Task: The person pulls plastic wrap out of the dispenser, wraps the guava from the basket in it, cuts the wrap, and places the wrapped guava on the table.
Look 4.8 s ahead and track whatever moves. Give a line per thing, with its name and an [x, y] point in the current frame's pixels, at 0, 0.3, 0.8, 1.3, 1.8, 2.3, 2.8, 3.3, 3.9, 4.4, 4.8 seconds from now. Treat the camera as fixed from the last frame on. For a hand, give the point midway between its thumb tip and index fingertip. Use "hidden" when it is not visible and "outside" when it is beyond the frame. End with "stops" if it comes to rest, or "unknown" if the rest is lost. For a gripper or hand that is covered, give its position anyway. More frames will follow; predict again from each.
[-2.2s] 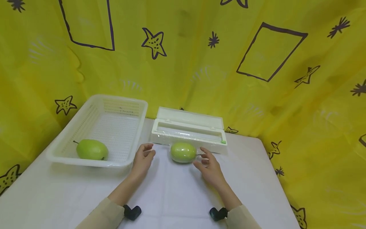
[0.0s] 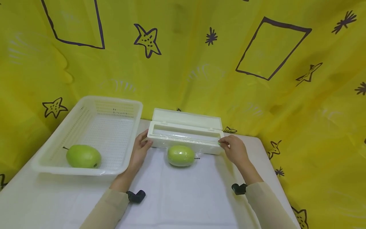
small green cutter slider: [220, 142] [212, 142] [210, 142] [209, 141] [208, 141] [207, 141] [203, 140] [161, 135] [151, 133] stops
left hand: [152, 136] [152, 136] [152, 136] [152, 136] [152, 136] [152, 136] [152, 137] [152, 137] [151, 136] [154, 144] [163, 149]
right hand: [223, 144] [215, 144] [213, 143] [211, 143] [210, 143] [209, 143] [203, 143] [161, 137] [173, 135] [199, 145] [202, 149]

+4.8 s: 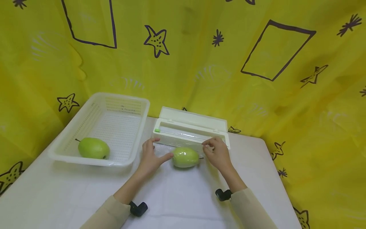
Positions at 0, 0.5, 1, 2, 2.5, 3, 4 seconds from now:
green guava: [186, 157] [187, 158] [187, 154] [184, 149] [184, 150] [183, 153] [180, 152]
clear plastic wrap sheet: [186, 149] [193, 153] [193, 152] [192, 149] [191, 150] [187, 153] [184, 152]
left hand: [168, 145] [196, 152] [193, 155] [195, 148] [193, 150] [192, 153] [190, 152]
right hand: [206, 146] [207, 146] [205, 151] [190, 164] [200, 154] [194, 148] [191, 151]

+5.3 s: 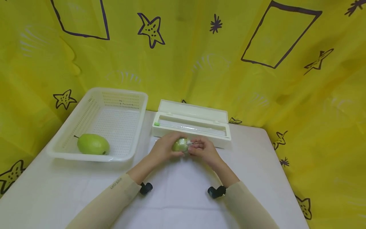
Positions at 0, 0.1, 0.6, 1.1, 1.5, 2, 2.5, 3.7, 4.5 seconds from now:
left hand: [188, 147] [188, 146] [187, 143] [188, 143] [189, 142] [187, 144] [186, 145] [171, 143] [177, 152]
right hand: [192, 147] [192, 146] [192, 146] [192, 144] [191, 144] [190, 147] [186, 149] stops

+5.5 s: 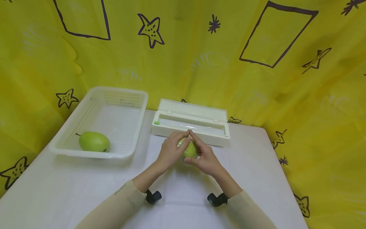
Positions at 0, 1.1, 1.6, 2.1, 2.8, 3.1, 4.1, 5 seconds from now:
green guava: [188, 148] [179, 142] [176, 139] [176, 141] [173, 143] [175, 143] [190, 145] [213, 144]
clear plastic wrap sheet: [188, 148] [179, 141] [177, 138] [177, 141] [176, 142] [178, 143] [192, 144] [215, 142]
left hand: [193, 137] [178, 128] [175, 126] [178, 128] [171, 129] [171, 129] [185, 136] [208, 142]
right hand: [190, 145] [188, 137] [186, 136] [186, 138] [192, 135] [191, 144] [202, 130] [221, 146]

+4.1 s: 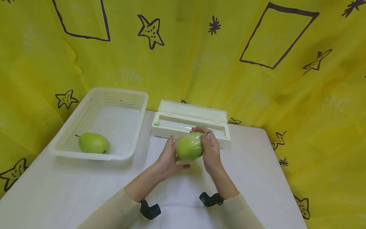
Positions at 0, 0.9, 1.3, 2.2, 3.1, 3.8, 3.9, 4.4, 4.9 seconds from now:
green guava: [190, 146] [214, 146] [229, 149] [243, 159] [247, 162] [240, 163] stops
clear plastic wrap sheet: [192, 146] [215, 144] [229, 147] [242, 158] [246, 162] [239, 163] [240, 162] [241, 162] hidden
left hand: [185, 137] [208, 144] [223, 145] [238, 159] [240, 163] [231, 164] [230, 163] [213, 143] [181, 133]
right hand: [202, 131] [221, 147] [234, 149] [252, 154] [254, 154] [249, 154] [247, 155] [243, 144] [220, 138]

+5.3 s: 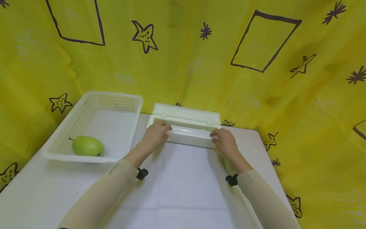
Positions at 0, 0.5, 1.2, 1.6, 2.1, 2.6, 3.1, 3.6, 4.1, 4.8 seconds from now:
left hand: [172, 132] [169, 132] [172, 129] [170, 128] [170, 129] [170, 126] [165, 124] [163, 126] [157, 126] [161, 127]
right hand: [214, 138] [213, 136] [209, 128] [206, 130] [208, 124] [210, 127] [212, 124] [214, 123] stops

